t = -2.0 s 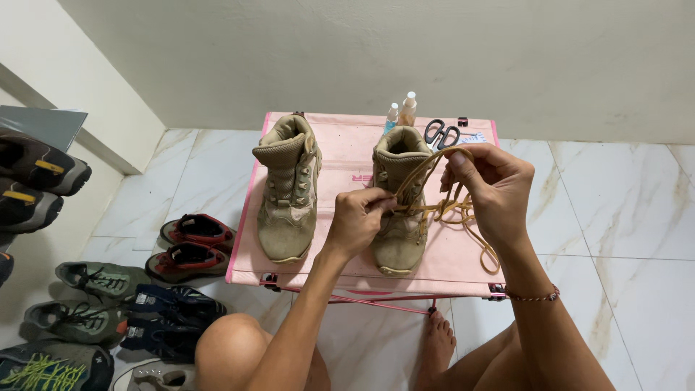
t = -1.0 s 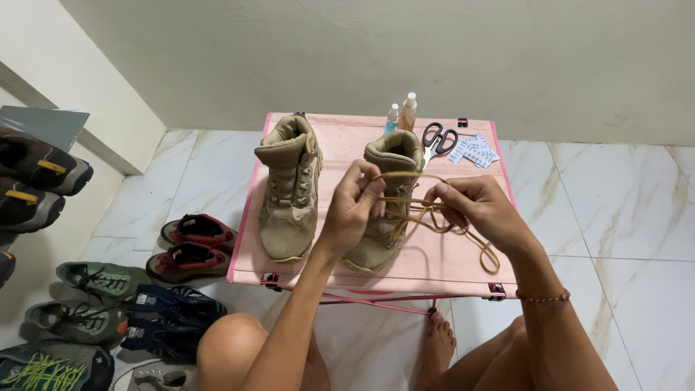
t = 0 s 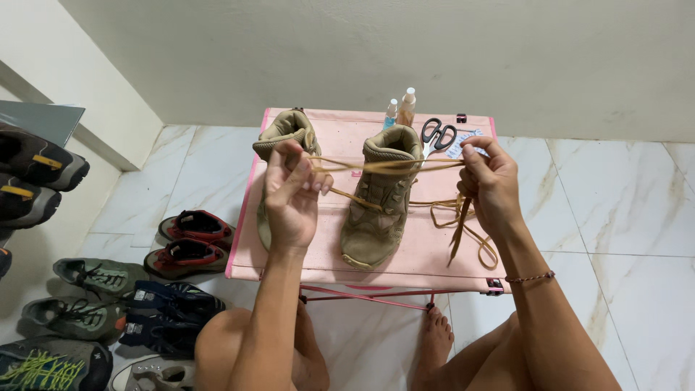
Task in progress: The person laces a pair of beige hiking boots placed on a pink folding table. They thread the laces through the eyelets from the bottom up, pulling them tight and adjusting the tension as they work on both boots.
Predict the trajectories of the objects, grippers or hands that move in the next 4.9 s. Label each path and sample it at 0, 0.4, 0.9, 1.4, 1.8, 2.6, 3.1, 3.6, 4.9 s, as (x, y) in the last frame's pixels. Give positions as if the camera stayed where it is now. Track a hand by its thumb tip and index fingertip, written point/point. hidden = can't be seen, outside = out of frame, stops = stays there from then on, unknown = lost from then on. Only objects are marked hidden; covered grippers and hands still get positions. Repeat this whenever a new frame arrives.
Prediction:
tan shoelace: (391, 168) (391, 199) (393, 185) (397, 191) (399, 205) (368, 198) (367, 201) (380, 198) (364, 226)
left hand: (307, 159)/(298, 147) (350, 172)/(345, 166) (396, 187)/(402, 168) (365, 210)/(346, 197) (366, 207)/(360, 206) (267, 154)/(281, 168) (327, 181)/(340, 178) (298, 183)/(309, 185) (350, 206)/(355, 215)
right hand: (467, 148)/(464, 143) (434, 189)/(438, 191) (369, 233)/(388, 224) (412, 192)/(405, 207) (419, 195)/(408, 211) (491, 166)/(481, 183) (385, 218)/(385, 207) (468, 164)/(453, 167) (380, 221)/(376, 212)

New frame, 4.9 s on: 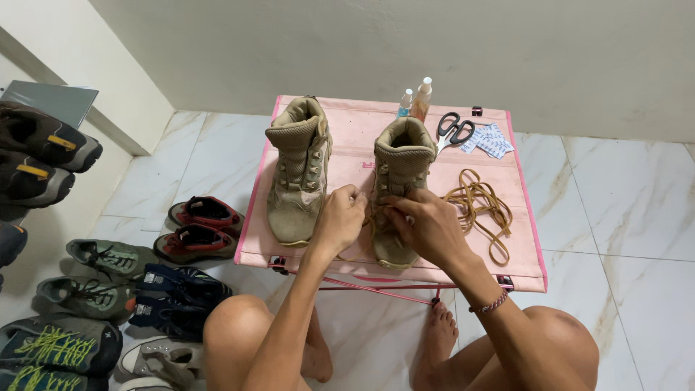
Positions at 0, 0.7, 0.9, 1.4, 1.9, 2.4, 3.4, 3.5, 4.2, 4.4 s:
beige hiking boot: (401, 192) (403, 193) (402, 193) (402, 193) (403, 192) (404, 193) (414, 183) stops
tan shoelace: (375, 217) (384, 216) (385, 217) (386, 216) (387, 217) (386, 216) (391, 205) (387, 204) (392, 209) (396, 212)
left hand: (361, 196)/(366, 205) (377, 206)/(377, 210) (379, 206)/(379, 212) (379, 211)/(377, 215) (380, 209)/(381, 214) (380, 213)/(370, 201) (390, 198)/(386, 199) (389, 197)/(386, 196) (388, 198)/(387, 202) (395, 198)/(391, 199)
right hand: (391, 213)/(387, 203) (399, 223)/(397, 218) (400, 223)/(397, 218) (399, 223)/(396, 216) (398, 223)/(396, 217) (398, 214)/(394, 210) (407, 178)/(419, 186) (408, 181)/(420, 197) (402, 195)/(423, 231) (407, 215)/(413, 213)

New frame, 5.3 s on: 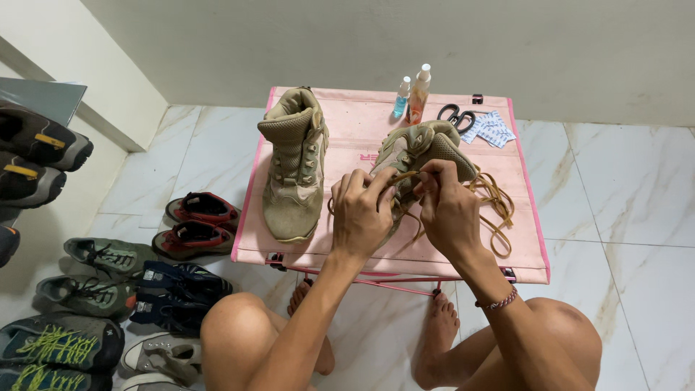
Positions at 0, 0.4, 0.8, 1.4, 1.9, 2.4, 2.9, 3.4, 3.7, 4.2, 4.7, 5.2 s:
beige hiking boot: (413, 177) (405, 182) (404, 185) (399, 193) stops
tan shoelace: (404, 177) (395, 176) (370, 190) (367, 202) (364, 189) (362, 194) (361, 195) (359, 192) (375, 208) (364, 196) (354, 185) (349, 174)
left hand: (393, 188)/(394, 174) (384, 173)/(384, 171) (377, 175)/(376, 172) (366, 175)/(369, 176) (379, 185)/(343, 188) (357, 188)/(361, 192) (385, 192)/(376, 202) (342, 160)/(342, 167) (384, 199)/(376, 202) (383, 203)/(378, 202) (370, 189)/(369, 195) (357, 178)/(353, 187)
right hand: (425, 174)/(425, 173) (420, 174)/(417, 179) (377, 205)/(417, 194) (392, 214)/(423, 176) (389, 222)/(420, 177) (394, 217)/(419, 182) (392, 215)/(416, 183) (394, 210)/(415, 181) (393, 201)/(416, 181) (396, 197)/(415, 181) (397, 196)/(414, 183) (397, 191)/(419, 181)

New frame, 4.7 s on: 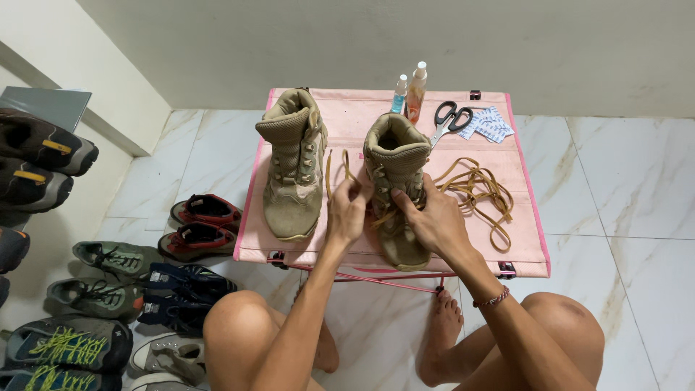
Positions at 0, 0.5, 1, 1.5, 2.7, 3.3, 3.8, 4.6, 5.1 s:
beige hiking boot: (397, 191) (398, 192) (399, 191) (400, 190) (391, 172) (395, 175) stops
tan shoelace: (353, 182) (348, 172) (348, 174) (351, 178) (394, 185) (398, 192) (414, 189) (425, 219) (427, 206)
left hand: (369, 187)/(368, 193) (356, 176)/(352, 185) (349, 172)/(354, 179) (375, 188)/(357, 178) (371, 187)/(367, 178) (377, 192)/(368, 174) (399, 207)/(361, 167) (396, 210)/(376, 220) (423, 190)/(431, 209)
right hand: (395, 193)/(412, 179) (395, 187)/(417, 178) (400, 186)/(416, 177) (391, 184)/(415, 161) (425, 203)/(419, 191) (416, 216)/(421, 208) (436, 194)/(439, 190) (476, 187)/(473, 190) (433, 202)/(439, 195)

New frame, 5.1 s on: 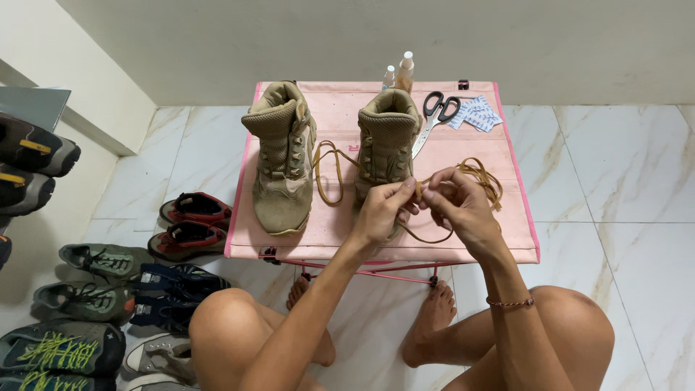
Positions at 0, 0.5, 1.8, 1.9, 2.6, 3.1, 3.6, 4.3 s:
tan shoelace: (418, 195) (415, 195) (426, 195) (421, 196) (409, 204) (407, 204) (406, 205) (400, 203)
left hand: (413, 180)/(422, 199) (417, 197)/(425, 202) (416, 195)/(416, 187) (417, 194)/(420, 189) (403, 189)/(396, 176) (400, 195)/(384, 177) (380, 184)/(374, 177) (382, 186)/(382, 180)
right hand: (423, 191)/(429, 184) (431, 178)/(409, 174) (437, 191)/(425, 183) (426, 195)/(419, 186) (404, 203)/(397, 198) (404, 195)/(397, 196) (407, 190)/(406, 187) (397, 191)/(412, 179)

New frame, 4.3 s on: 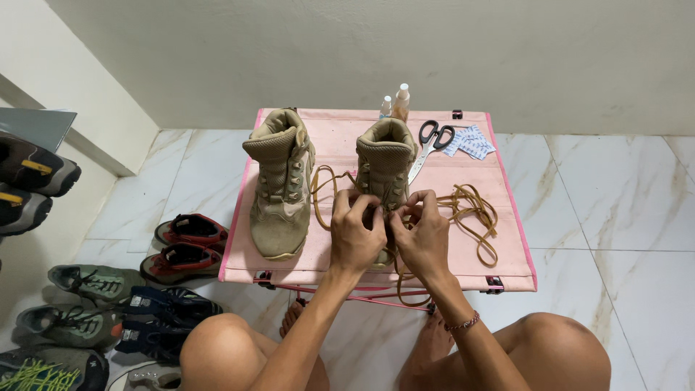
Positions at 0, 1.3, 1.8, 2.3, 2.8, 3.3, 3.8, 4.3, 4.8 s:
right hand: (393, 216)/(408, 205) (387, 212)/(399, 214) (391, 211)/(394, 214) (388, 210)/(394, 214) (390, 214)/(396, 214) (397, 213)/(399, 214) (389, 203)/(397, 203) (408, 192)/(408, 198) (397, 195)/(407, 198)

